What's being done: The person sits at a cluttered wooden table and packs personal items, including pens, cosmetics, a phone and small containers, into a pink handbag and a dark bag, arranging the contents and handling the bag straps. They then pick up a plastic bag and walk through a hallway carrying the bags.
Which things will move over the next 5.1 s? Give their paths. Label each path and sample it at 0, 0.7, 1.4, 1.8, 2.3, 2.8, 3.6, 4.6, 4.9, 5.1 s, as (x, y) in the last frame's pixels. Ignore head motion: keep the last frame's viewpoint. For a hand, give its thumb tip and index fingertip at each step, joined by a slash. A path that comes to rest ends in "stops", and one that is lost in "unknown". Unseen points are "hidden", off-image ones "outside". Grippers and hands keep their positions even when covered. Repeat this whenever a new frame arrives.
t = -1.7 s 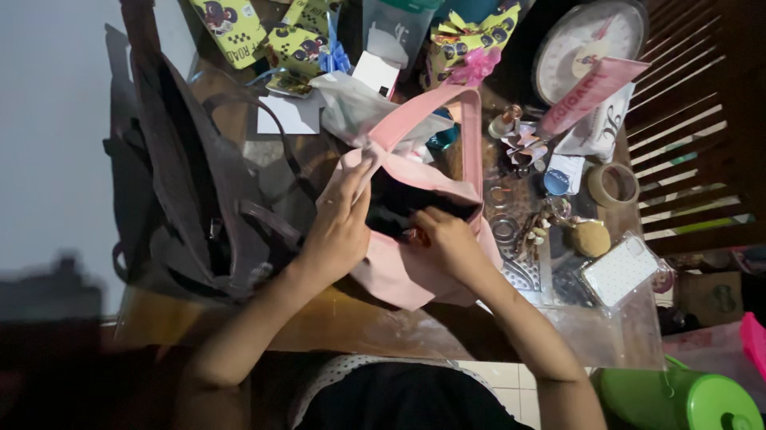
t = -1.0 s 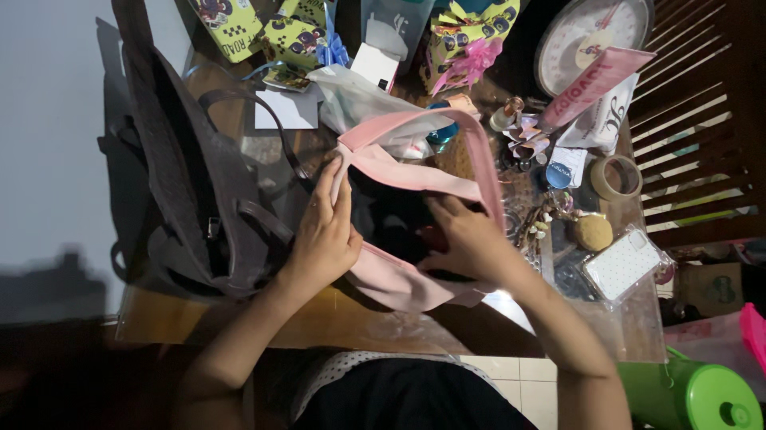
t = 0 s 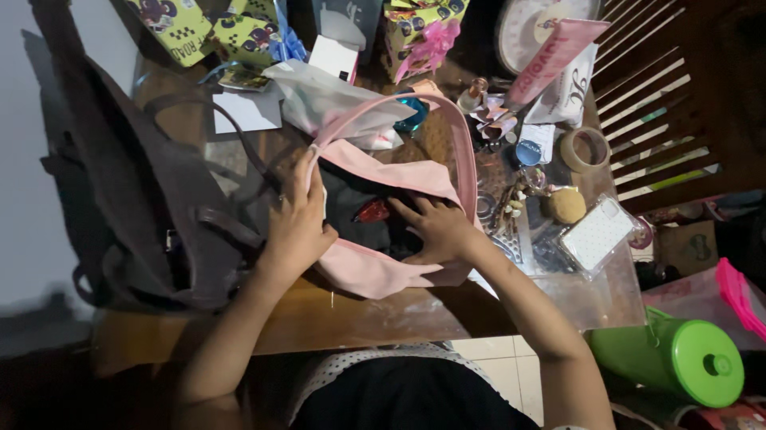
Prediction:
round teal compact: (410, 115) (410, 115) (407, 108) (407, 107) (410, 108) (448, 131) (384, 230) stops
left hand: (330, 225)/(315, 156) (443, 141)/(439, 93) (406, 141)/(404, 126) (401, 146)/(401, 125) (399, 149)/(401, 126) (434, 150)/(424, 116) (355, 247)/(344, 209) (386, 201)/(370, 175) (456, 116)/(447, 94) (460, 110)/(446, 99)
right hand: (404, 269)/(390, 196) (509, 128)/(507, 115) (406, 138)/(395, 100) (404, 118)/(401, 86) (406, 114)/(419, 90) (469, 122)/(447, 127) (386, 224)/(394, 203) (436, 227)/(425, 191) (520, 131)/(529, 98) (522, 137)/(525, 88)

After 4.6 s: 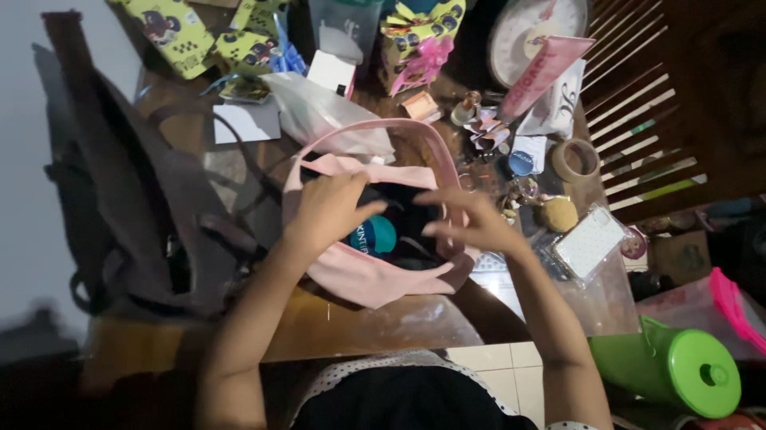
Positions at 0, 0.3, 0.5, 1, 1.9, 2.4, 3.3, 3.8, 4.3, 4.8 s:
small peach makeup case: (420, 107) (420, 107) (421, 109) (422, 111) (437, 104) (448, 98) (450, 111) (441, 105) hidden hidden
bunch of banknotes: (486, 128) (486, 128) (486, 128) (481, 123) (489, 119) (485, 114) (476, 120) (469, 112) (471, 123) (459, 142)
left hand: (382, 209)/(366, 183) (449, 126)/(440, 106) (453, 121)/(440, 111) (435, 125)/(433, 120) (475, 125)/(474, 107) (462, 109)/(471, 103) (471, 121)/(465, 127) (463, 110)/(459, 119) (460, 111)/(461, 120) (466, 143)/(463, 131)
right hand: (430, 234)/(419, 199) (511, 141)/(519, 110) (513, 147)/(515, 101) (494, 143)/(480, 125) (491, 132)/(503, 104) (505, 126)/(507, 104) (494, 133)/(482, 134) (544, 107)/(516, 106) (474, 132)/(481, 125) (512, 141)/(520, 129)

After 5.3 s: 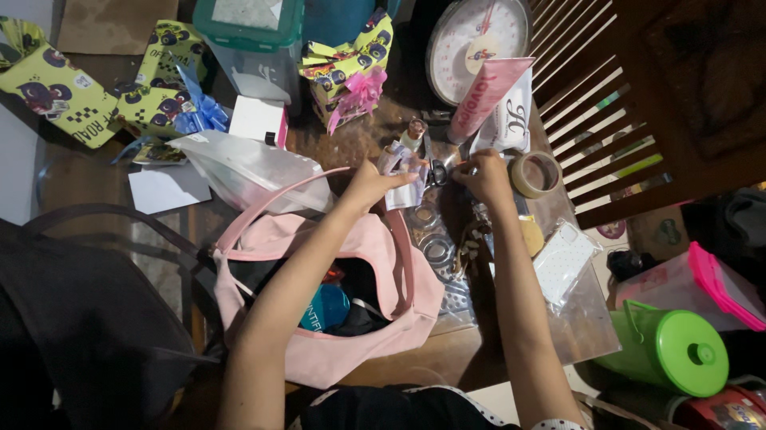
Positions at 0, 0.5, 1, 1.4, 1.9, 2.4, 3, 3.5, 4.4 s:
bunch of banknotes: (405, 176) (402, 171) (402, 157) (394, 157) (334, 248) (310, 290) (306, 298) stops
left hand: (414, 178)/(413, 158) (409, 170)/(408, 162) (409, 160)/(410, 153) (403, 164)/(402, 137) (338, 265)/(339, 239) (306, 306)/(305, 280) (311, 317)/(300, 266) (291, 223)/(291, 210) (282, 148)/(223, 112)
right hand: (457, 178)/(461, 168) (455, 163)/(463, 155) (424, 161)/(424, 157) (420, 173)/(429, 153) (355, 284)/(348, 235) (371, 319)/(365, 262) (405, 329)/(374, 264) (361, 217)/(349, 178) (289, 134)/(293, 120)

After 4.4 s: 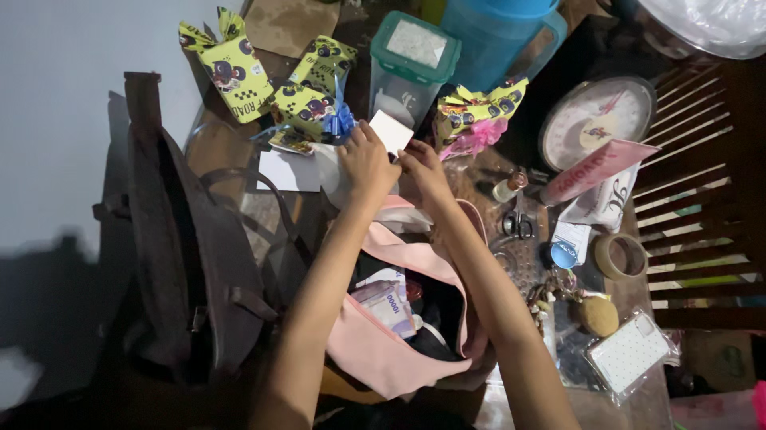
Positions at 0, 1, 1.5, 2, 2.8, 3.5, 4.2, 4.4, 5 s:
pink handbag: (401, 311) (401, 311) (403, 308) (413, 311) (421, 317) (410, 302) stops
white and magenta box: (389, 133) (461, 217) (416, 325) (418, 306) (433, 287) stops
white dotted phone case in plastic wrap: (628, 352) (628, 352) (628, 352) (628, 352) (628, 352) (646, 356) (639, 369) (635, 368) (573, 282)
left hand: (394, 164)/(359, 120) (392, 276)/(372, 218) (348, 279)/(353, 272) (330, 296)/(355, 236) (409, 287)/(402, 242) (634, 385)/(647, 330) (666, 352)/(658, 325) (663, 339)/(665, 337) (558, 228)/(562, 226)
right hand: (403, 153)/(407, 142) (484, 237)/(469, 214) (421, 324)/(428, 299) (432, 305)/(452, 288) (491, 348)/(498, 316) (652, 343)/(681, 356) (679, 367)/(672, 359) (684, 364)/(673, 354) (568, 338)/(578, 314)

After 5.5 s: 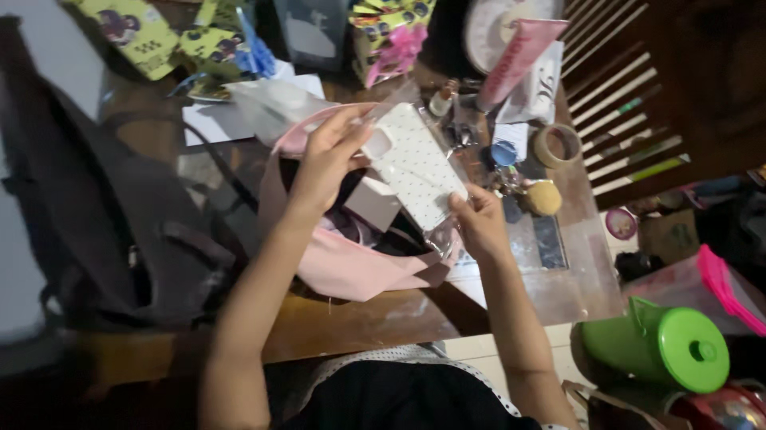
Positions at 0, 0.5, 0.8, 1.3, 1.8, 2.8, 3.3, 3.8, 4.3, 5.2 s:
pink handbag: (359, 223) (359, 223) (349, 226) (356, 225) (364, 217) (361, 210) (356, 215) (366, 210) (364, 215) (380, 212)
white dotted phone case in plastic wrap: (414, 167) (357, 205) (348, 204) (350, 206) (361, 188) (382, 102) (351, 180) (345, 204) (364, 216) (364, 216)
left hand: (365, 132)/(372, 115) (303, 191)/(299, 204) (287, 204)/(288, 207) (300, 238)/(282, 198) (300, 227)/(273, 143) (313, 222)/(275, 136) (312, 227)/(261, 140) (304, 241)/(260, 140) (313, 235)/(295, 150) (530, 68)/(513, 5)
right hand: (451, 198)/(444, 186) (394, 231)/(387, 203) (381, 218)/(400, 192) (392, 226)/(436, 195) (413, 231)/(453, 174) (406, 158)/(405, 138) (380, 212)/(385, 204) (389, 240)/(390, 169) (423, 225)/(404, 205) (552, 74)/(560, 61)

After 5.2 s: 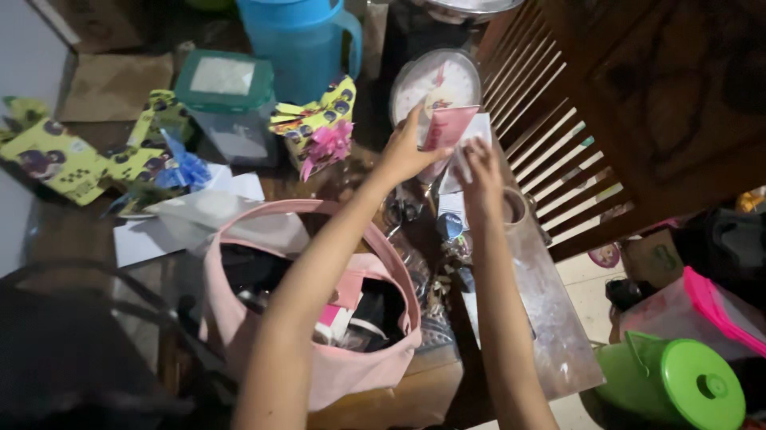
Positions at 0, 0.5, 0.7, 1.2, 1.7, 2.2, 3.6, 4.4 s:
pink lotion tube: (444, 137) (442, 143) (444, 135) (414, 148) (370, 203) (339, 260) (306, 283) (327, 292)
left hand: (450, 150)/(422, 95) (444, 142)/(430, 138) (436, 133)/(430, 132) (428, 176)/(422, 152) (301, 130)/(310, 116) (248, 298)/(246, 258) (203, 312)/(204, 274) (379, 170)/(386, 155)
right hand: (474, 151)/(481, 136) (440, 179)/(452, 150) (424, 185)/(427, 167) (437, 183)/(413, 184) (384, 244)/(372, 228) (324, 297)/(319, 269) (303, 336)/(318, 282) (429, 167)/(437, 140)

